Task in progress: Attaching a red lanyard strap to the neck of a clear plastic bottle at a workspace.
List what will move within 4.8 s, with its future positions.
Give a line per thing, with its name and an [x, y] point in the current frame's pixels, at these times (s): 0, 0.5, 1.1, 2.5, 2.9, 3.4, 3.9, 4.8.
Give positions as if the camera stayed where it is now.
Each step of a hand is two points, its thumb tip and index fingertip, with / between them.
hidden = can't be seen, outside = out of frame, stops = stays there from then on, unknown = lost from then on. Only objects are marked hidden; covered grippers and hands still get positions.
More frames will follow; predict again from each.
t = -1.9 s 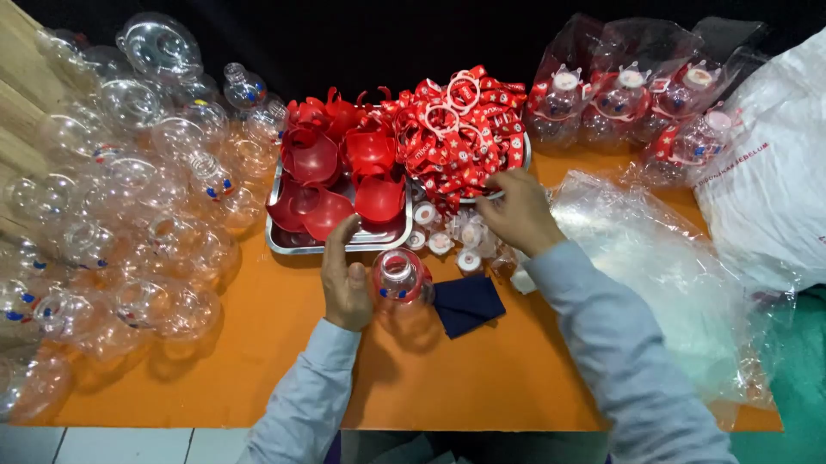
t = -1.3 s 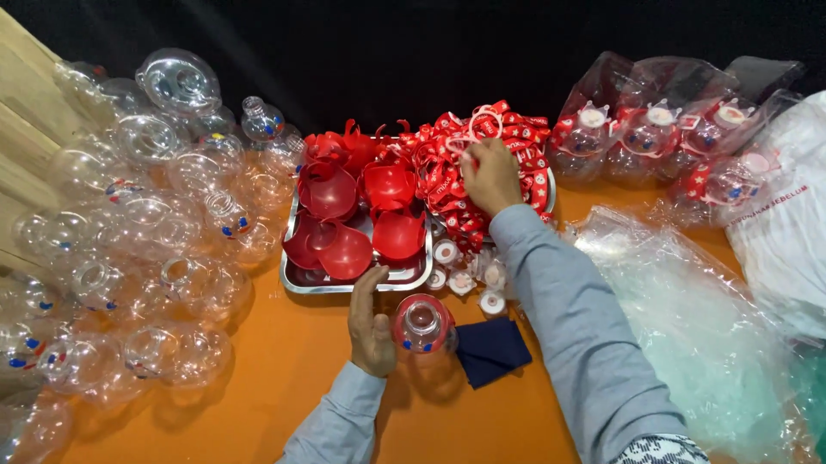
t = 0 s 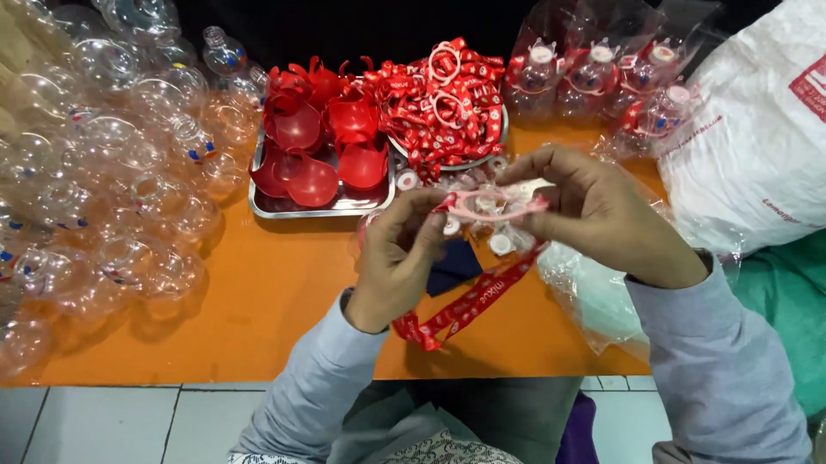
clear plastic bottle with red cape: [376, 235] [376, 235] [376, 235] [376, 235] [384, 244] [385, 258] [394, 255] [398, 270]
red lanyard with pink ring: [471, 277] [448, 290] [374, 296] [368, 300] [371, 302] [374, 303] [383, 308] [393, 319]
left hand: [438, 216]/[448, 202] [407, 263]/[412, 229] [294, 265]/[319, 239] [362, 233]/[357, 224] [371, 231]/[370, 234] [369, 250]/[366, 257] [384, 254]/[381, 252] [366, 242]/[364, 252]
right hand: [516, 223]/[504, 180] [479, 242]/[471, 262] [421, 244]/[417, 257] [383, 235]/[393, 242] [393, 228]/[400, 239] [391, 235]/[392, 253] [402, 237]/[404, 247] [424, 245]/[422, 270]

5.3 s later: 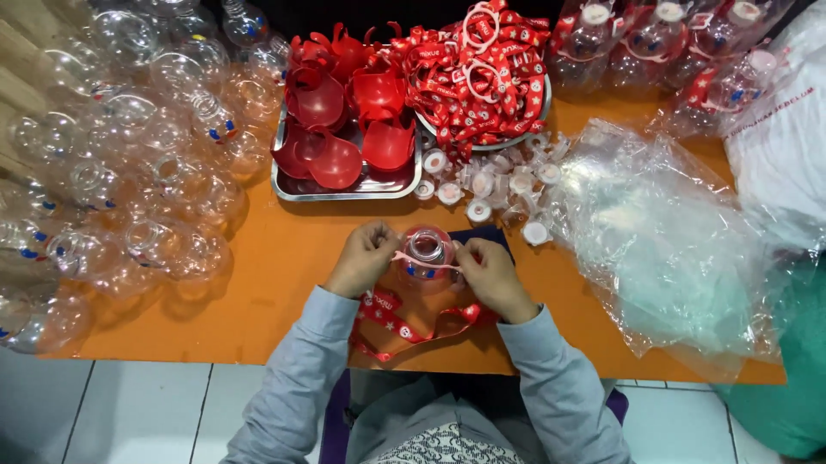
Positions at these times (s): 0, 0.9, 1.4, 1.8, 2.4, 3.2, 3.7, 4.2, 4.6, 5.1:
clear plastic bottle with red cape: [426, 258] [426, 258] [425, 265] [438, 262] [427, 262] [425, 253] [431, 254] [440, 260] [444, 263] [461, 258]
red lanyard with pink ring: [416, 329] [418, 327] [390, 330] [404, 336] [417, 341] [437, 335] stops
white bottle cap: [534, 232] [534, 232] [534, 232] [534, 232] [534, 232] [534, 232] [534, 232] [534, 232] [534, 235] [489, 240]
left hand: [398, 238]/[398, 245] [395, 248]/[402, 241] [396, 238]/[404, 206] [407, 276]/[406, 216] [448, 299]/[413, 210] [448, 288]/[397, 213] [452, 287]/[408, 221] [451, 299]/[419, 221] [456, 304]/[429, 227] [468, 297]/[454, 225]
right hand: [451, 248]/[452, 272] [472, 243]/[464, 262] [404, 284]/[415, 231] [448, 302]/[463, 216] [466, 265]/[465, 284] [519, 267]/[525, 245] [628, 273]/[678, 269] [592, 257]/[622, 232] [533, 251]/[539, 245] [492, 259]/[499, 256]

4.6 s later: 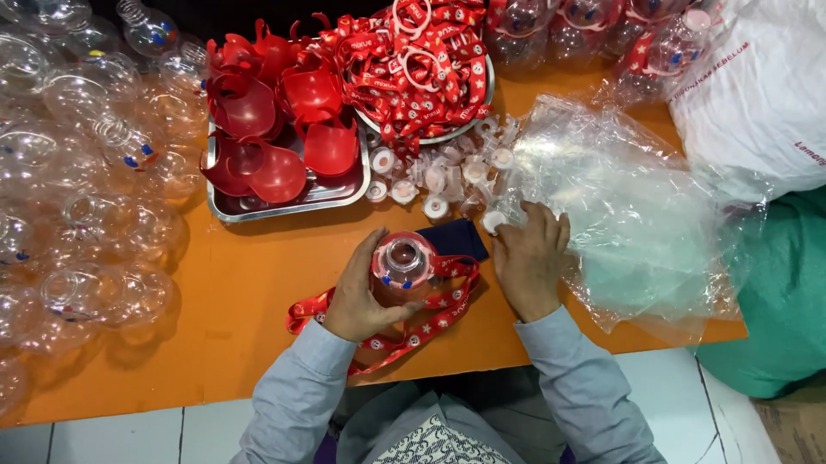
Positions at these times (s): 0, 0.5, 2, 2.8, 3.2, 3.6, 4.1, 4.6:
clear plastic bottle with red cape: [403, 267] [421, 259] [422, 258] [425, 259] [425, 258] [414, 265] [400, 263] [402, 263]
white bottle cap: [494, 223] [440, 241] [411, 245] [407, 246] [407, 243] [476, 191] [453, 217] [441, 230]
left hand: [421, 307]/[383, 231] [433, 298]/[409, 225] [435, 297]/[410, 228] [435, 299]/[410, 228] [434, 296]/[408, 228] [424, 303]/[399, 230] [408, 301]/[385, 224] [409, 300]/[387, 224]
right hand: [496, 240]/[500, 233] [447, 261]/[454, 257] [418, 267]/[411, 198] [410, 267]/[407, 191] [408, 265]/[415, 190] [475, 201]/[487, 155] [453, 231]/[449, 199] [451, 201]/[451, 159]

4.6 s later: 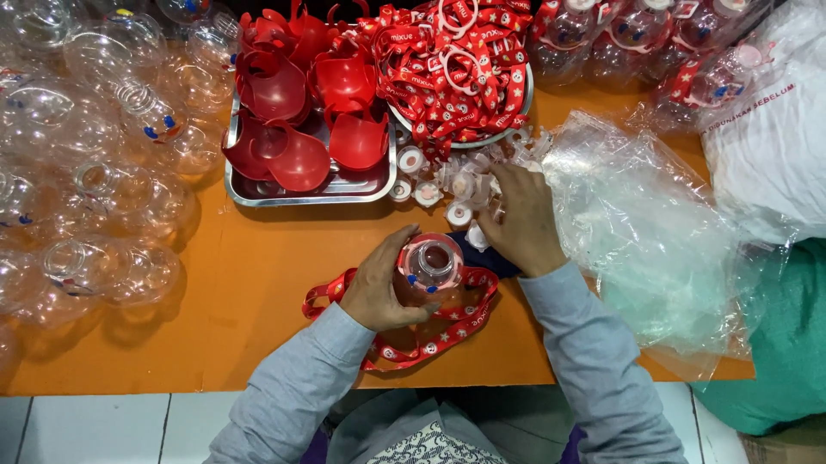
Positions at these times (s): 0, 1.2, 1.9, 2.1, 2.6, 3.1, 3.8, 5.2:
clear plastic bottle with red cape: [429, 269] [433, 263] [435, 268] [434, 269] [435, 270] [434, 271] [411, 273] [428, 265]
white bottle cap with pink top: [485, 188] [443, 222] [447, 252] [446, 254] [448, 256] [446, 255] hidden hidden
white bottle cap with pink top: [400, 191] [400, 191] [400, 191] [400, 191] [400, 191] [400, 191] [400, 191] [443, 240]
left hand: [431, 308]/[417, 227] [446, 302]/[425, 226] [442, 306]/[425, 234] [446, 305]/[428, 236] [447, 307]/[429, 237] [442, 307]/[427, 236] [422, 312]/[404, 239] [434, 300]/[417, 233]
right hand: [482, 210]/[488, 167] [455, 226]/[454, 207] [420, 301]/[455, 211] [443, 273]/[431, 206] [433, 278]/[446, 193] [423, 277]/[454, 194] [418, 206]/[421, 187] [446, 260]/[432, 213]

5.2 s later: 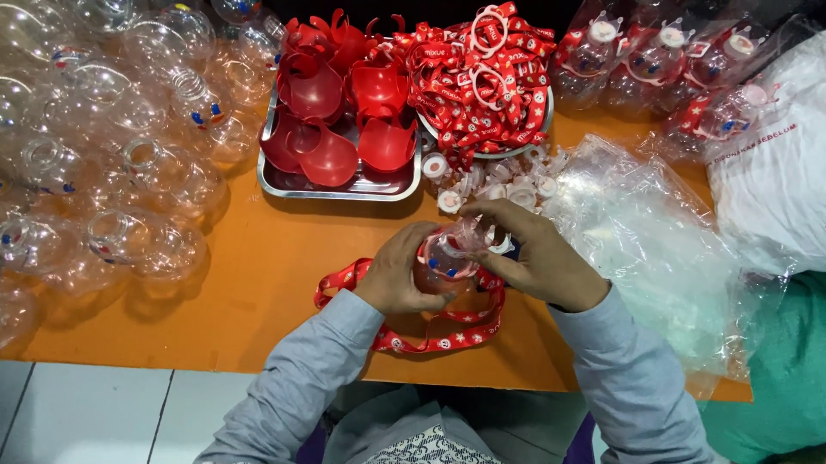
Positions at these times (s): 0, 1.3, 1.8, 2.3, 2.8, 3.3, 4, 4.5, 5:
clear plastic bottle with red cape: [447, 262] [450, 262] [450, 262] [447, 256] [452, 273] [446, 229] [435, 227] stops
red lanyard with pink ring: [426, 344] [426, 344] [426, 344] [426, 344] [409, 358] [423, 323] [418, 327] [410, 316] [417, 291]
white bottle cap with pink top: [471, 232] [465, 242] [463, 241] [442, 205] [443, 222] hidden hidden hidden hidden
left hand: [450, 295]/[439, 230] [458, 296]/[442, 230] [457, 295]/[440, 229] [454, 292]/[430, 214] [443, 325]/[426, 221] [429, 225]/[422, 221] [397, 254]/[396, 201] [375, 238]/[379, 233] [367, 217]/[370, 206]
right hand: [471, 253]/[462, 207] [448, 257]/[475, 215] [443, 255]/[485, 192] [444, 301]/[475, 228] [441, 320]/[466, 234] [469, 239]/[462, 243] [488, 264]/[484, 234] [505, 263]/[488, 231] [506, 252]/[505, 240]

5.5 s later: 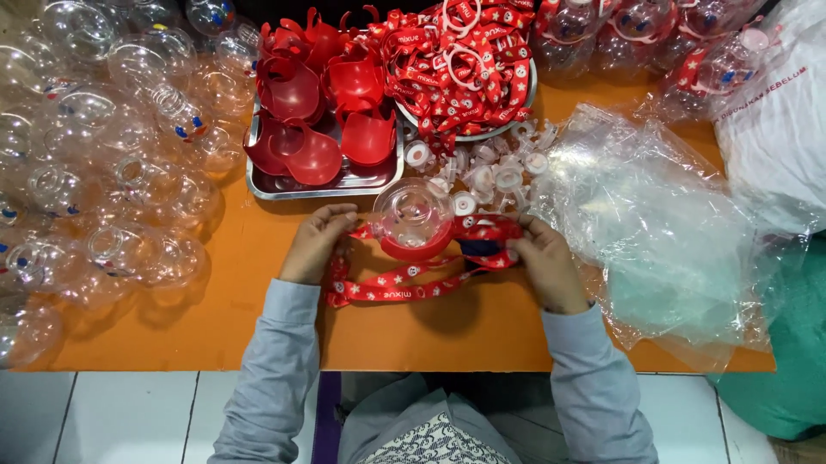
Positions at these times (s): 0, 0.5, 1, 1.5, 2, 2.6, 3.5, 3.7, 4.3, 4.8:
red lanyard with pink ring: [410, 286] [427, 282] [423, 285] [388, 280] stops
clear plastic bag: [658, 235] [658, 235] [658, 235] [646, 235] [646, 242] [505, 290] [469, 333] [498, 373] [534, 356] [471, 239]
left hand: [354, 215]/[354, 207] [355, 251]/[349, 240] [359, 265]/[352, 253] [427, 311]/[429, 306] [448, 327]/[452, 322] [433, 320]/[446, 286] [375, 305]/[389, 272] [377, 309]/[398, 268] [398, 265]/[409, 234] [367, 219]/[369, 201]
right hand: [507, 247]/[505, 220] [601, 271]/[696, 257] [628, 274]/[641, 260] [590, 260]/[600, 253] [593, 238]/[592, 231] [587, 285]/[597, 259] [484, 280]/[456, 269] [461, 277]/[450, 300] [474, 252]/[463, 260] [422, 189]/[422, 193]

